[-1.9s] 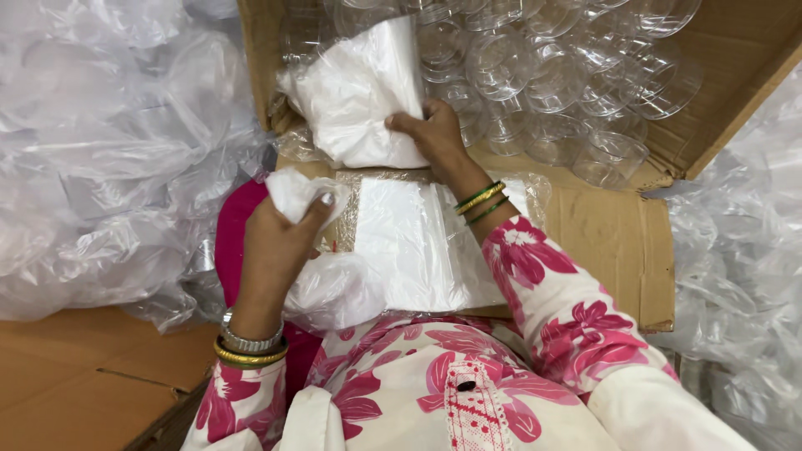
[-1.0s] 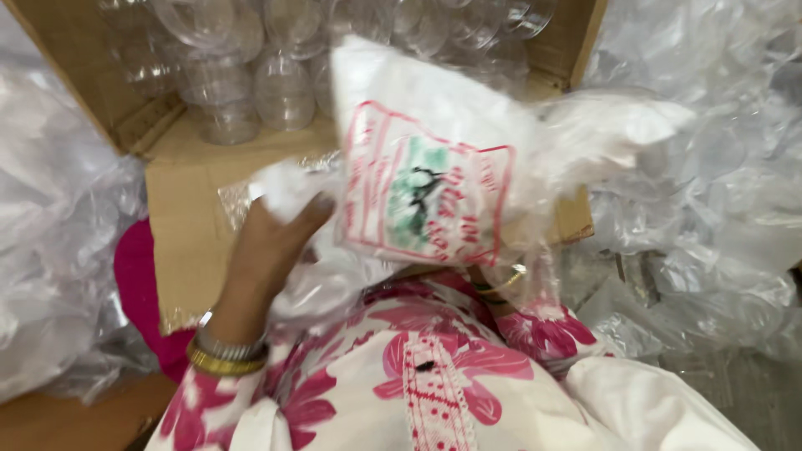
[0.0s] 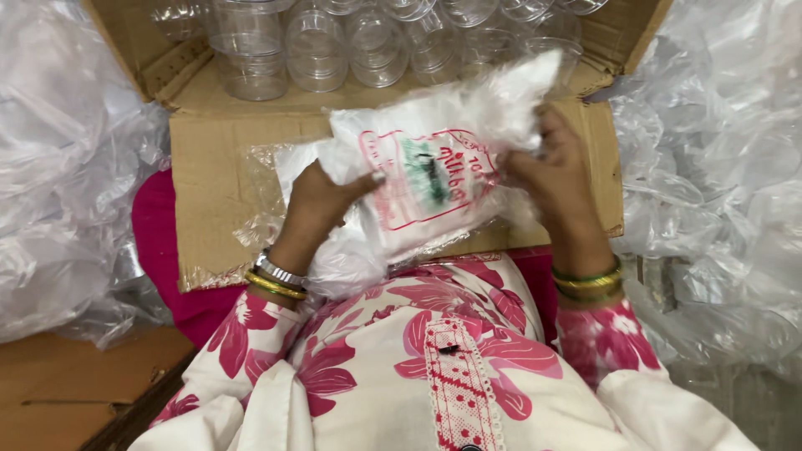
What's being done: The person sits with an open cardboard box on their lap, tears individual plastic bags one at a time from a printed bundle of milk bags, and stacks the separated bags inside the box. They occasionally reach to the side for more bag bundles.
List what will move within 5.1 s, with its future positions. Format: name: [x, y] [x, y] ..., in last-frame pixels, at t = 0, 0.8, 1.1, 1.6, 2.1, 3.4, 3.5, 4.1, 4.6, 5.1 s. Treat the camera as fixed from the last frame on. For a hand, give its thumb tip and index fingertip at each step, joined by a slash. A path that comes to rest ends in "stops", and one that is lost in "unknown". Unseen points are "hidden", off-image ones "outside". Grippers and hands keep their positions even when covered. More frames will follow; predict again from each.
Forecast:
printed milk bag packet: [439, 163] [495, 155] [491, 158] [492, 159] [478, 182] [419, 171] stops
bunch of thin plastic bags: [341, 244] [333, 241] [335, 239] [325, 246] [334, 204] [356, 191] [334, 203] [291, 134] [356, 201] [339, 206]
thin clear plastic bag: hidden hidden hidden hidden hidden [373, 163] [326, 132] [243, 106] [301, 172] [595, 121]
clear plastic jar: hidden hidden hidden hidden hidden hidden hidden [267, 45] [368, 101] [545, 153]
left hand: [378, 180]/[348, 197] [352, 168]/[326, 198] [353, 177]/[330, 195] [328, 171]/[320, 167] [338, 146]/[336, 136] [329, 119]/[339, 121] [286, 100]/[301, 101] [255, 95]/[242, 95] [324, 177]/[316, 174] [349, 178]/[342, 171]
right hand: [512, 157]/[529, 116] [388, 175]/[414, 114] [366, 218]/[401, 132] [409, 210]/[424, 151] [383, 204]/[398, 150] [403, 38]/[395, 71] outside/[390, 12] [282, 25]/[266, 3] [383, 77]/[367, 57] [707, 67]/[683, 85]

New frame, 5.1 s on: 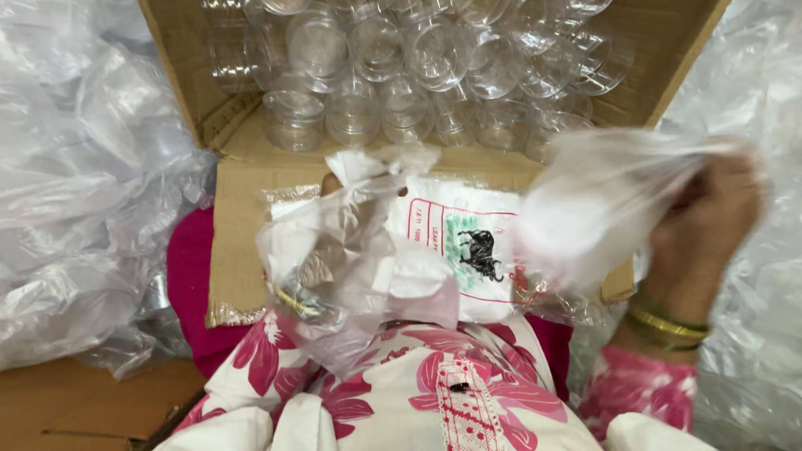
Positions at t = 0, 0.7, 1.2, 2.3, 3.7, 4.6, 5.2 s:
bunch of thin plastic bags: [363, 257] [377, 268] [358, 249] [355, 218] [398, 266] [360, 247] [322, 228]
thin clear plastic bag: hidden [340, 277] [377, 232] [355, 149] hidden hidden hidden
clear plastic jar: hidden [352, 110] [352, 110] [351, 130] hidden hidden hidden
left hand: [376, 231]/[369, 223] [371, 187]/[355, 182] [333, 172]/[348, 166] [329, 141]/[330, 148] [390, 161]/[414, 161] [336, 171]/[321, 164] [270, 147]/[262, 147]
right hand: [711, 157]/[689, 170] [411, 176]/[413, 170] [415, 141]/[406, 157] [374, 132]/[361, 101] [625, 114]/[589, 115] [401, 153]/[398, 166] [357, 84]/[357, 89]

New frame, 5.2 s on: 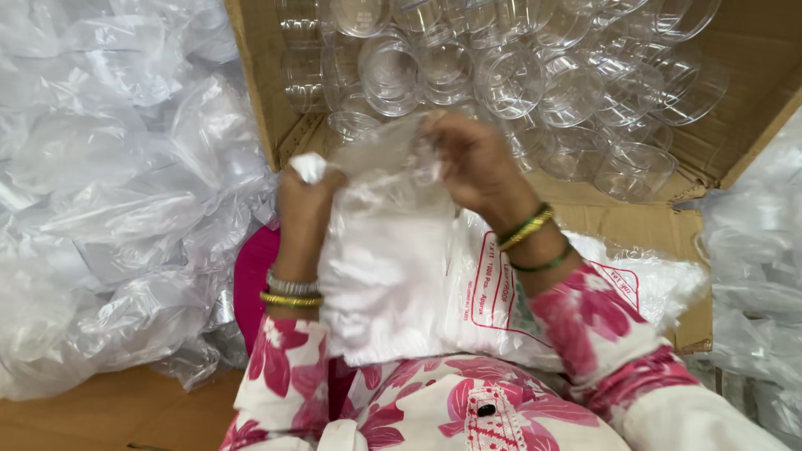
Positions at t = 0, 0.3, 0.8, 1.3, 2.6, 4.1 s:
bunch of thin plastic bags: [382, 257] [369, 229] [364, 220] [356, 212] [473, 283] [406, 210]
thin clear plastic bag: [388, 182] [361, 109] [350, 121] [360, 103] hidden hidden
clear plastic jar: [355, 132] [355, 133] [357, 135] [362, 110] hidden hidden
left hand: [339, 175]/[330, 174] [347, 156]/[341, 159] [330, 137]/[322, 147] [339, 124]/[337, 133] [492, 214]/[486, 184] [365, 124]/[376, 133]
right hand: [436, 121]/[435, 125] [392, 142]/[390, 130] [388, 139]/[376, 125] [394, 141]/[383, 125] outside [405, 98]/[396, 51]

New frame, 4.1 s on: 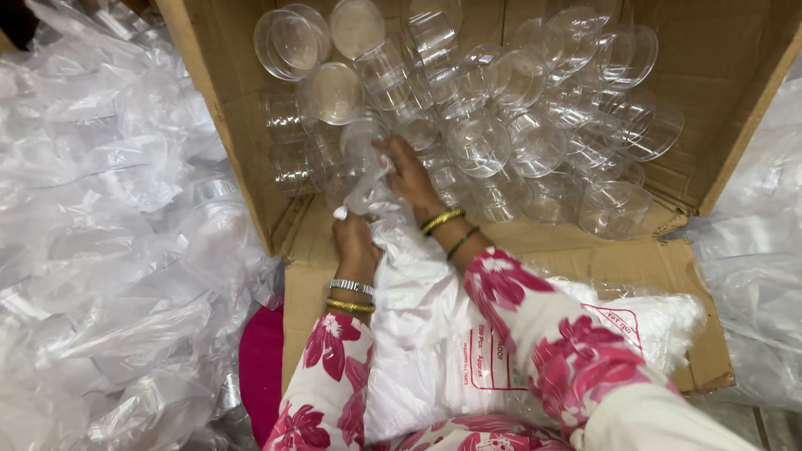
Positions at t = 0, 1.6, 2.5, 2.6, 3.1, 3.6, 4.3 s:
bunch of thin plastic bags: [403, 269] [462, 355] [450, 368] [445, 358] [459, 345] [465, 263] [467, 350]
thin clear plastic bag: hidden hidden [405, 318] [408, 315] [458, 242] [480, 203] [524, 332]
clear plastic jar: hidden hidden hidden hidden hidden [469, 141] [508, 250]
left hand: [355, 193]/[367, 200] [438, 239]/[437, 245] [423, 278]/[424, 287] [425, 278]/[426, 286] [453, 201]/[451, 204] [437, 176]/[435, 180] [464, 232]/[467, 226]
right hand: [387, 168]/[373, 130] [485, 308]/[498, 247] [516, 239]/[505, 247] [522, 234]/[510, 246] [599, 164]/[578, 173] [482, 138]/[479, 119] [545, 247]/[529, 223]

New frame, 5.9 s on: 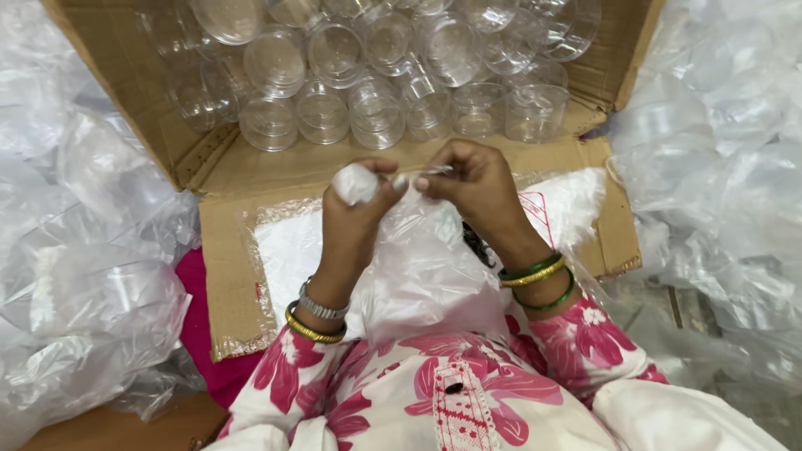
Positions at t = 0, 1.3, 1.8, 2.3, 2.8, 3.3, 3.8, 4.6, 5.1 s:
bunch of thin plastic bags: [420, 263] [383, 214] [372, 245] [387, 265] [386, 260] [385, 265] [411, 251] [429, 202] [417, 204]
thin clear plastic bag: hidden [395, 112] [414, 111] [588, 216] hidden hidden hidden hidden hidden
clear plastic jar: hidden [386, 117] [399, 140] [535, 241] hidden hidden hidden hidden hidden
left hand: [397, 184]/[390, 171] [357, 147]/[354, 151] [331, 133]/[347, 132] [395, 170]/[388, 149] [400, 163]/[390, 133] [379, 174]/[362, 145] [386, 164]/[383, 162] [392, 109]/[385, 108] [390, 107]/[390, 112]
right hand: [425, 177]/[429, 165] [386, 98]/[387, 98] [420, 117]/[415, 121] [648, 152]/[639, 152] [709, 76]/[700, 67] [429, 173]/[434, 148] [446, 160]/[444, 176] [459, 109]/[464, 101] [454, 111]/[449, 101]

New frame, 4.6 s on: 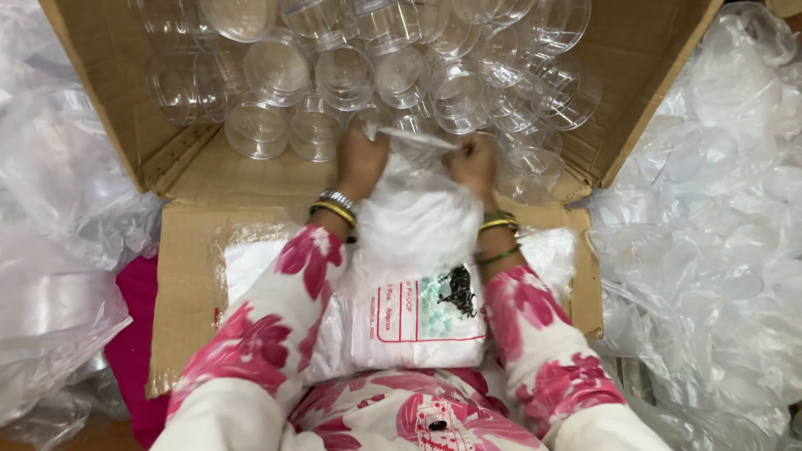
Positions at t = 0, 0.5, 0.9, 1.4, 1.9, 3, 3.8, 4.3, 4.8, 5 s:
bunch of thin plastic bags: [407, 238] [395, 239] [387, 283] [400, 290] [400, 302] [291, 210] [262, 204] [322, 250] [331, 273] [352, 277]
thin clear plastic bag: [416, 194] [407, 201] [455, 242] [789, 178] hidden hidden hidden hidden hidden hidden
thin clear plastic bag: hidden hidden hidden hidden hidden [275, 129] [263, 123] [350, 197] [581, 225] [698, 203]
clear plastic jar: [414, 138] [414, 156] [461, 213] hidden hidden hidden hidden hidden hidden hidden
clear plastic jar: hidden hidden hidden hidden hidden hidden [184, 88] [353, 179] [534, 267] [653, 207]
left hand: [386, 139]/[379, 136] [386, 138]/[384, 142] [405, 166]/[410, 168] [413, 212]/[408, 158] [403, 217]/[397, 186] [228, 129]/[225, 135] [206, 128]/[142, 96] [303, 155]/[310, 159] [347, 187]/[343, 156] [370, 215]/[339, 135]
right hand: [453, 153]/[459, 147] [447, 153]/[444, 142] [477, 198]/[464, 199] [788, 186]/[777, 189] [439, 218]/[440, 206] [312, 81]/[314, 65] [296, 85]/[281, 77] [397, 145]/[367, 135] [681, 223]/[666, 219] [790, 194]/[777, 187]

